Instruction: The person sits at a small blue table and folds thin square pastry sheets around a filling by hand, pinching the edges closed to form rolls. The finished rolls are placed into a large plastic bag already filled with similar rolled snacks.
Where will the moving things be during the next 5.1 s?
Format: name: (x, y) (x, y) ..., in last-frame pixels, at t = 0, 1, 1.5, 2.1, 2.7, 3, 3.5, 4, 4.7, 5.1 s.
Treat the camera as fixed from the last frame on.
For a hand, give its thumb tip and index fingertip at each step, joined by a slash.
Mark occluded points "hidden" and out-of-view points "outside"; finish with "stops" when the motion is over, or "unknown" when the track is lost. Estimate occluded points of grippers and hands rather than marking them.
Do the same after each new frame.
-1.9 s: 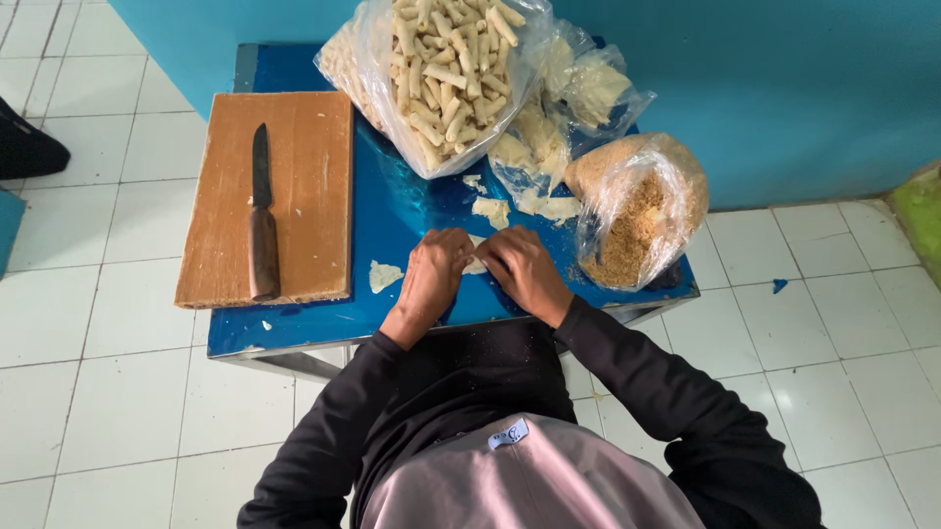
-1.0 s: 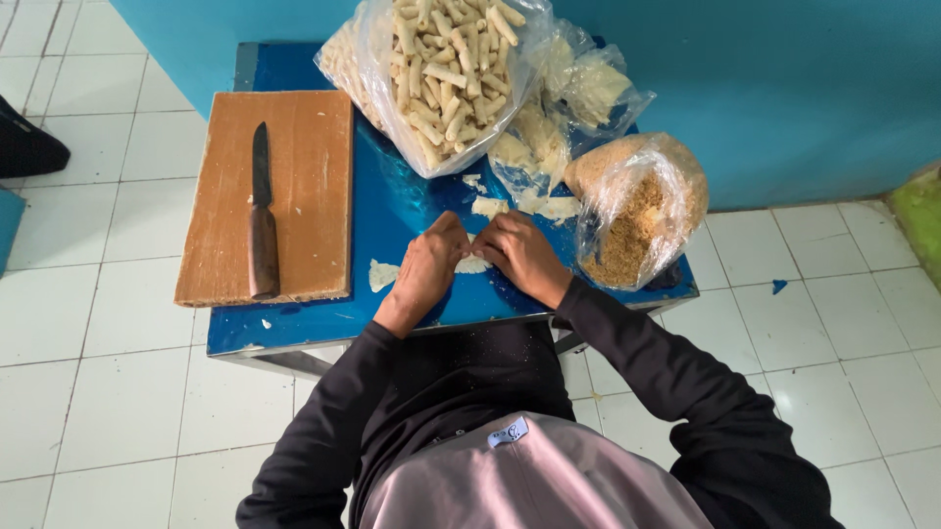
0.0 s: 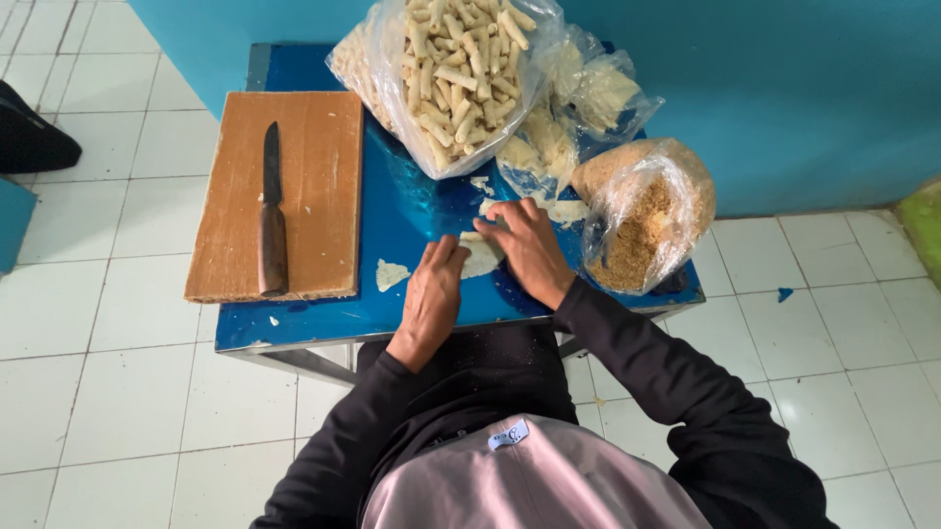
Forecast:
thin pastry sheet: (479, 259) (474, 262) (472, 268) (460, 270) (466, 268) (473, 266) (471, 268) (466, 268) stops
left hand: (455, 271)/(466, 251) (465, 278)/(444, 268) (444, 271)/(445, 265) (444, 279)/(431, 243) (465, 273)/(460, 263) (466, 270)/(460, 266) (468, 296)/(468, 272) (472, 306)/(470, 272) (464, 262)/(465, 260) (465, 285)/(462, 268)
right hand: (495, 239)/(477, 226) (578, 187)/(572, 183) (623, 256)/(614, 248) (466, 264)/(471, 261) (502, 296)/(465, 279) (511, 285)/(475, 273) (491, 267)/(496, 262) (500, 287)/(473, 267) (477, 270)/(479, 263) (472, 264)/(478, 261)

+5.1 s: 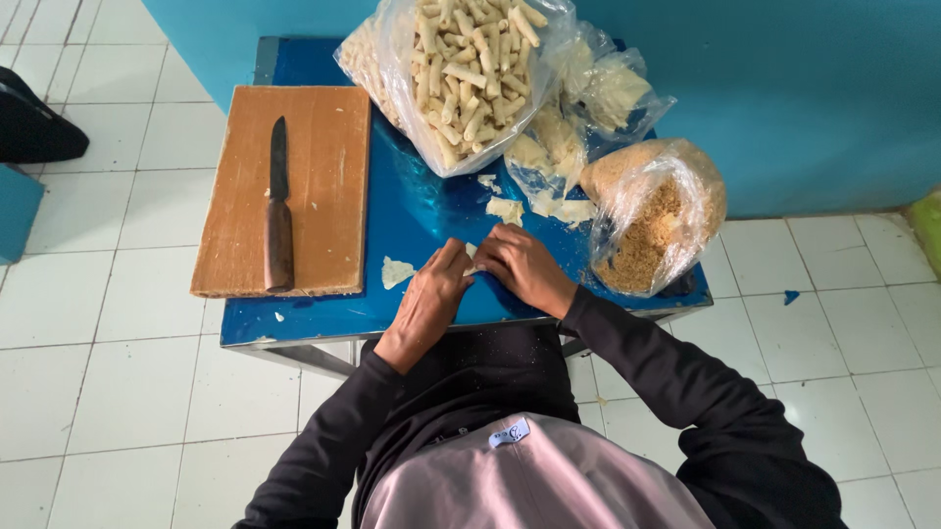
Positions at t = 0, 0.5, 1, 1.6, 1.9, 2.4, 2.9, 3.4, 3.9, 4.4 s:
thin pastry sheet: (472, 260) (471, 255) (469, 254) (465, 244) (467, 240) (477, 195) hidden hidden hidden hidden
small torn pastry scrap: (396, 272) (396, 272) (396, 272) (396, 272) (401, 272) (409, 271) (480, 257) hidden hidden hidden
clear plastic bag of pastry sheets: (615, 90) (615, 90) (615, 90) (615, 90) (615, 90) (615, 90) (615, 90) (615, 90) (615, 90) (597, 22)
left hand: (470, 283)/(467, 266) (466, 264)/(463, 259) (463, 265)/(466, 250) (460, 242)/(464, 236) (420, 263)/(425, 240) (395, 287)/(407, 258) (464, 255)/(471, 228) (451, 286)/(412, 240) (507, 256)/(509, 253) (513, 268)/(509, 254)
right hand: (477, 262)/(483, 260) (477, 262)/(481, 258) (481, 255)/(480, 248) (485, 254)/(475, 238) (482, 248)/(467, 233) (492, 187)/(482, 186) (520, 233)/(517, 230) (500, 288)/(514, 222) (603, 123)/(586, 128) (587, 76)/(561, 52)

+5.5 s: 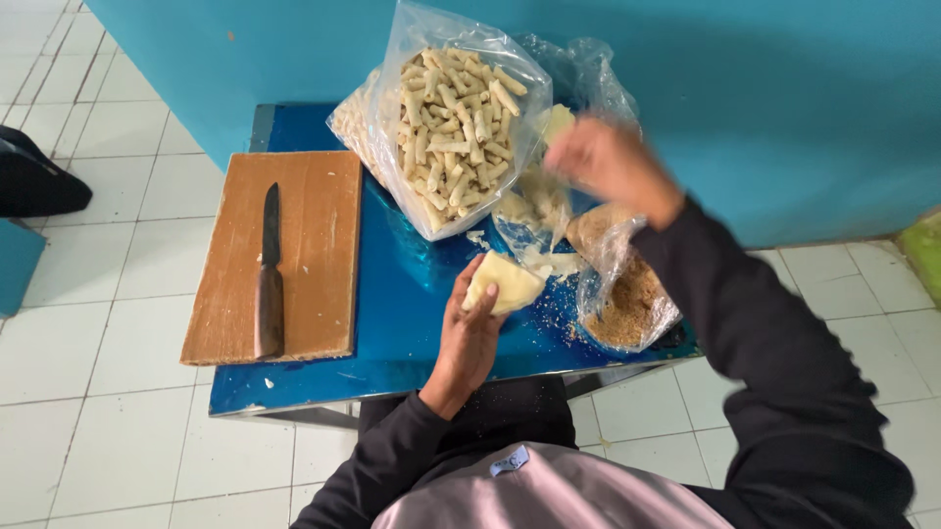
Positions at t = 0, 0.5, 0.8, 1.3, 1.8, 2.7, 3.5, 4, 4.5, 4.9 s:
stack of pastry sheets: (503, 284) (430, 320) (432, 321) (434, 320) (418, 308) (454, 307) (429, 310) (437, 322) (444, 318) (447, 317)
clear plastic bag of pastry sheets: (588, 91) (581, 129) (582, 130) (584, 129) (594, 147) stops
left hand: (490, 287)/(487, 253) (413, 326)/(412, 307) (416, 326)/(414, 305) (420, 321)/(424, 301) (405, 314)/(391, 291) (453, 312)/(441, 296) (410, 320)/(408, 305) (444, 323)/(425, 307) (450, 324)/(434, 307) (449, 328)/(433, 316)
right hand: (536, 162)/(537, 156) (549, 166)/(541, 164) (547, 152)/(534, 142) (568, 161)/(539, 137) (456, 320)/(455, 272) (470, 314)/(476, 303) (470, 311)/(465, 296) (461, 314)/(457, 311) (465, 322)/(463, 321) (461, 327)/(464, 326)

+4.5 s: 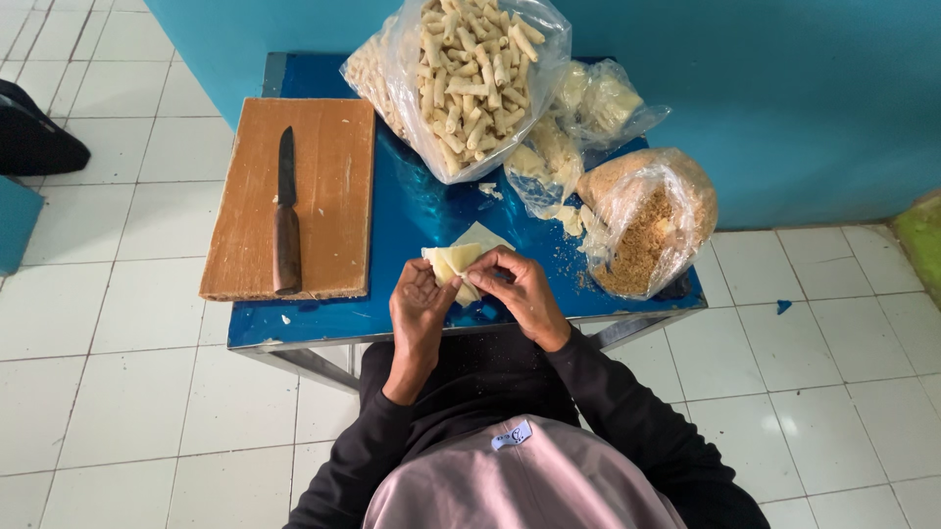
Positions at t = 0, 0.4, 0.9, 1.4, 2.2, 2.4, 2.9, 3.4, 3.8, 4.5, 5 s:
stack of pastry sheets: (451, 273) (455, 273) (427, 276) (410, 269) (397, 267) stops
thin pastry sheet: (454, 260) (458, 259) (496, 259) (481, 248) stops
left hand: (458, 278)/(442, 262) (457, 282)/(442, 270) (410, 277)/(403, 273) (409, 270)/(392, 236) (491, 295)/(478, 262) (493, 296)/(480, 263) (492, 295)/(481, 263) (485, 294)/(469, 265) (484, 293)/(470, 266) (469, 274)/(461, 255) (458, 267)/(446, 257)
right hand: (472, 277)/(470, 276) (468, 282)/(471, 281) (526, 250)/(516, 246) (483, 271)/(481, 255) (589, 144)/(576, 147) (576, 129)/(570, 131) (573, 157)/(568, 158) (507, 257)/(481, 252) (514, 253)/(472, 241) (633, 237)/(619, 230) (630, 271)/(632, 267)

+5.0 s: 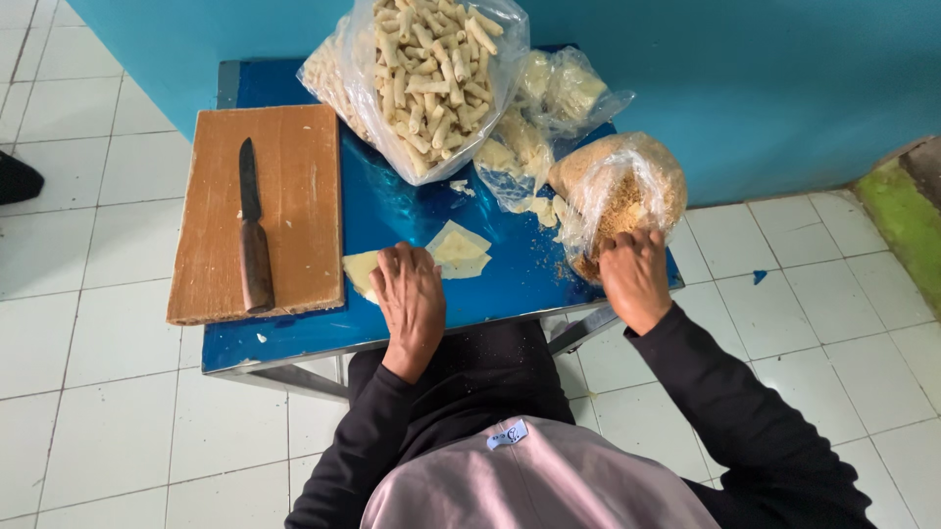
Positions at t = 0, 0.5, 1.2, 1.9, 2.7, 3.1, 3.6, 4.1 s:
left hand: (438, 268)/(424, 259) (433, 275)/(438, 260) (432, 271)/(437, 257) (434, 269)/(434, 267) (445, 265)/(441, 261) (461, 267)/(451, 251) (450, 253)/(453, 252) (444, 252)/(453, 249)
right hand: (609, 256)/(611, 253) (456, 259)/(463, 253) (513, 283)/(494, 268) (474, 257)/(480, 246) (475, 253)/(462, 219) (482, 271)/(472, 253) (471, 245)/(475, 243) (466, 261)/(466, 252)

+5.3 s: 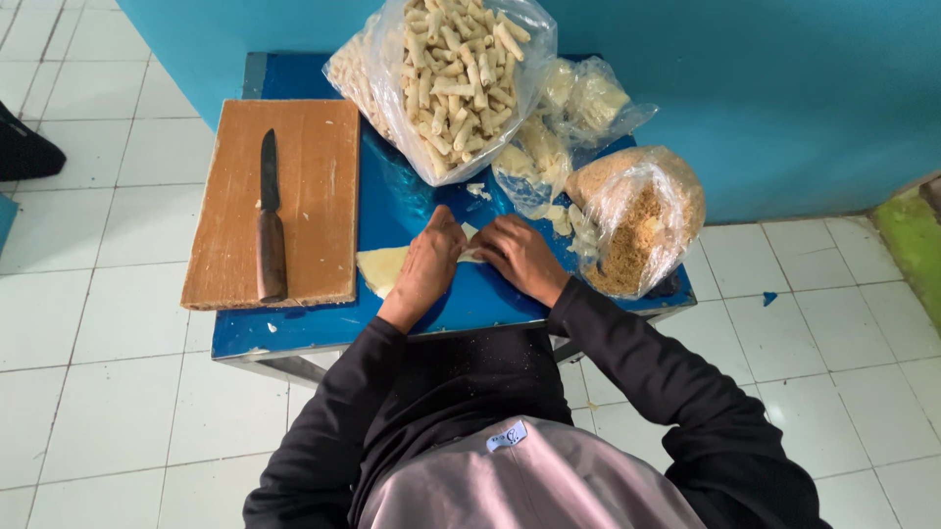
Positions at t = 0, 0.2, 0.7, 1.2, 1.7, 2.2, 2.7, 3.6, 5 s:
thin pastry sheet: (470, 257) (470, 257) (470, 257) (470, 257) (470, 257) (494, 272) (482, 280) (483, 273) (480, 272)
left hand: (458, 245)/(459, 242) (465, 256)/(466, 240) (452, 242)/(459, 229) (443, 246)/(438, 234) (456, 234)/(449, 231) (471, 256)/(465, 258) (456, 284)/(447, 271) (465, 288)/(464, 271) (482, 301)/(478, 276)
right hand: (477, 254)/(477, 244) (477, 246)/(478, 238) (486, 237)/(477, 227) (476, 235)/(479, 227) (555, 109)/(536, 102) (618, 265)/(609, 256) (561, 257)/(562, 259) (545, 298)/(490, 286) (495, 273)/(498, 270)

